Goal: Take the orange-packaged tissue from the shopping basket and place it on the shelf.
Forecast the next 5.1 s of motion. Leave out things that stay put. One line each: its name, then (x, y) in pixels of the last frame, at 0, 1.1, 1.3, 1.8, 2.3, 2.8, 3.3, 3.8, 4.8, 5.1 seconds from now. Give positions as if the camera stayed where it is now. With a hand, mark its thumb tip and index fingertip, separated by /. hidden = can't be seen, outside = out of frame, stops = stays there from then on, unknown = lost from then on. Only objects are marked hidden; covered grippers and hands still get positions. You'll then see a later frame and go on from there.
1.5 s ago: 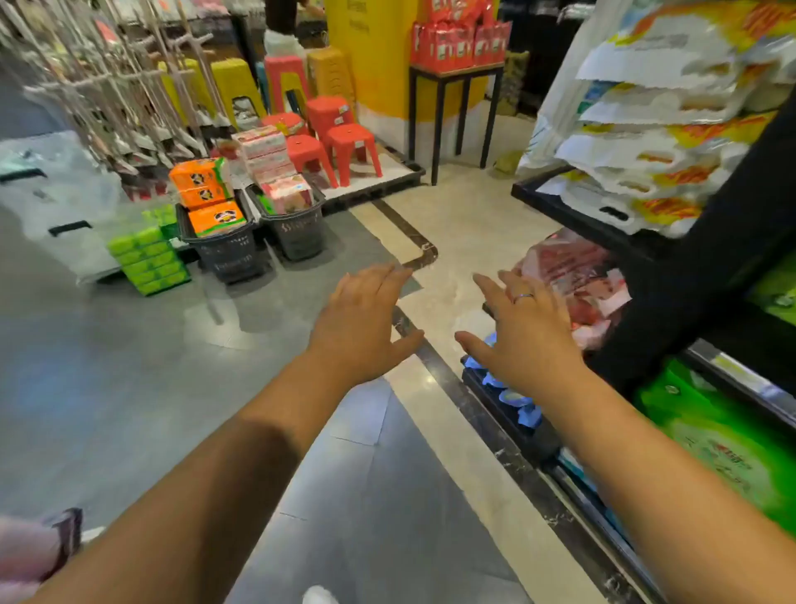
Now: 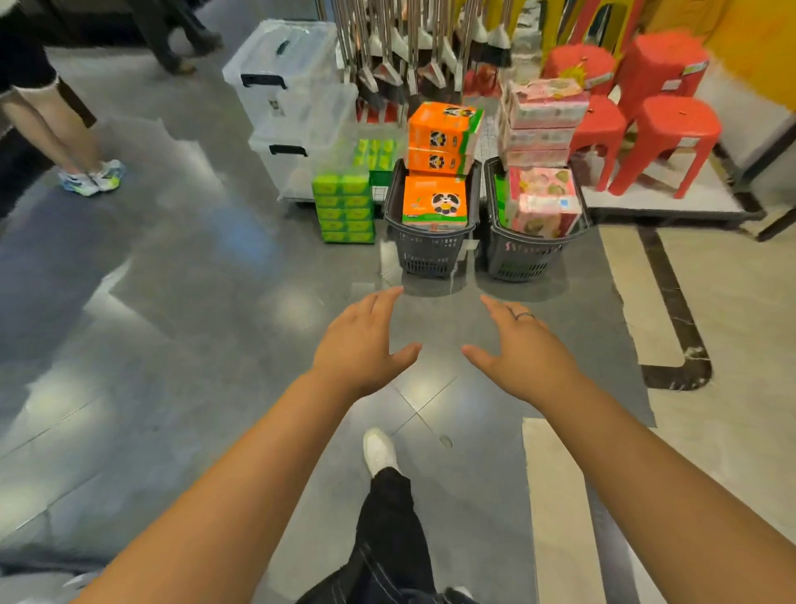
black shopping basket with orange tissue packs: (432, 222) (432, 222) (432, 222) (432, 222) (429, 225) (434, 225) (427, 225) (428, 223) (425, 191) (439, 207)
orange panda tissue pack: (444, 128) (444, 128) (444, 128) (444, 128) (444, 128) (444, 128) (444, 128) (442, 151) (495, 66) (541, 71)
left hand: (420, 327)/(399, 268) (434, 125)/(427, 115) (424, 137)/(417, 124) (414, 177)/(404, 169) (410, 185)/(398, 178) (411, 183)/(394, 173) (408, 183)/(393, 173) (406, 175)/(392, 165) (411, 110)/(411, 94) (431, 118)/(439, 99)
right hand: (463, 330)/(486, 278) (456, 136)/(466, 125) (449, 145)/(462, 137) (448, 185)/(462, 180) (449, 188)/(465, 182) (452, 186)/(477, 180) (453, 187)/(475, 180) (454, 185)/(478, 178) (465, 148)/(502, 143) (477, 160)/(524, 166)

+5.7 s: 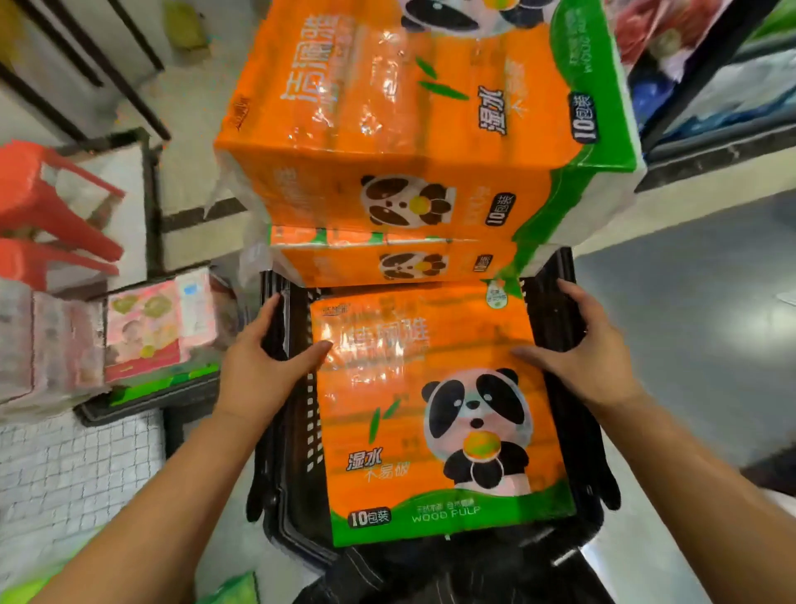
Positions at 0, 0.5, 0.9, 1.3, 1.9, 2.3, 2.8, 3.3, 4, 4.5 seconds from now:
black shopping basket with orange tissue packs: (429, 380) (714, 315) outside outside outside outside outside outside outside outside
orange panda tissue pack: (429, 112) outside outside outside outside outside outside outside outside outside
left hand: (332, 342)/(275, 288) (649, 234)/(599, 181) outside outside outside outside outside outside outside outside
right hand: (510, 344)/(554, 276) outside outside outside outside outside outside outside outside outside

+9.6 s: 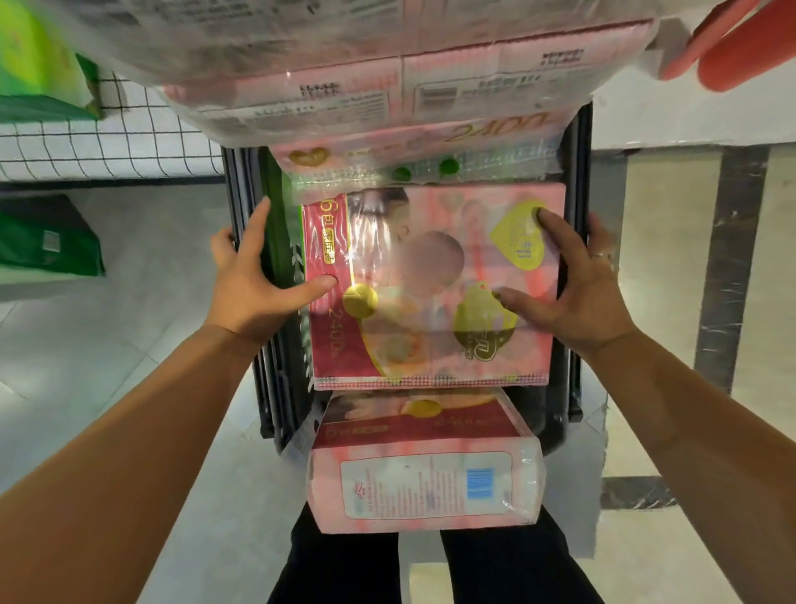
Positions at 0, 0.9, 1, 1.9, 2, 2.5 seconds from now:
black shopping basket with pink tissue packs: (417, 274) (425, 275) (427, 283) (483, 401) (514, 452) outside
left hand: (340, 283)/(274, 196) (335, 276)/(281, 209) (333, 278)/(277, 213) unknown
right hand: (492, 298)/(536, 215) (498, 289)/(548, 203) (504, 292)/(551, 208) outside unknown

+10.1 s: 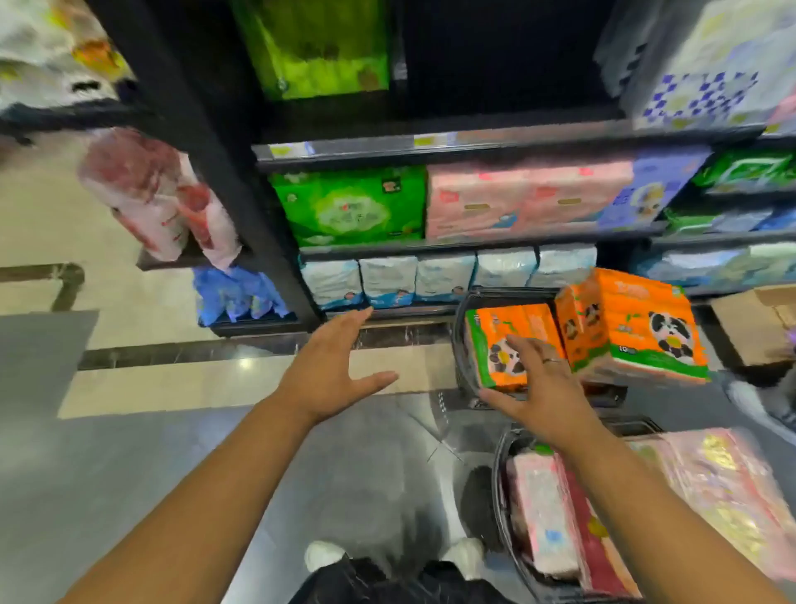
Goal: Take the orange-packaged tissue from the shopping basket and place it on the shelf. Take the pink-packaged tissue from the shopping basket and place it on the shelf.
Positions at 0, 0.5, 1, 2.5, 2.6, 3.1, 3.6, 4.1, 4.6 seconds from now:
orange panda tissue pack: (647, 328) (647, 328) (647, 328) (647, 328) (647, 328) (635, 332) (615, 330) (614, 304) (621, 229)
left hand: (387, 371)/(359, 302) (83, 403)/(40, 346) (192, 326)/(158, 274) (611, 278)/(621, 257) (617, 286)/(623, 266) (621, 314)/(610, 281) (618, 302)/(599, 276) (609, 279)/(594, 247) (617, 196)/(601, 153)
right hand: (469, 389)/(496, 332) (182, 370)/(201, 306) (254, 319)/(270, 268) (619, 308)/(660, 310) (629, 313)/(670, 315) (649, 323)/(683, 321) (639, 330)/(676, 341) (644, 299)/(680, 305) (650, 225)/(698, 222)

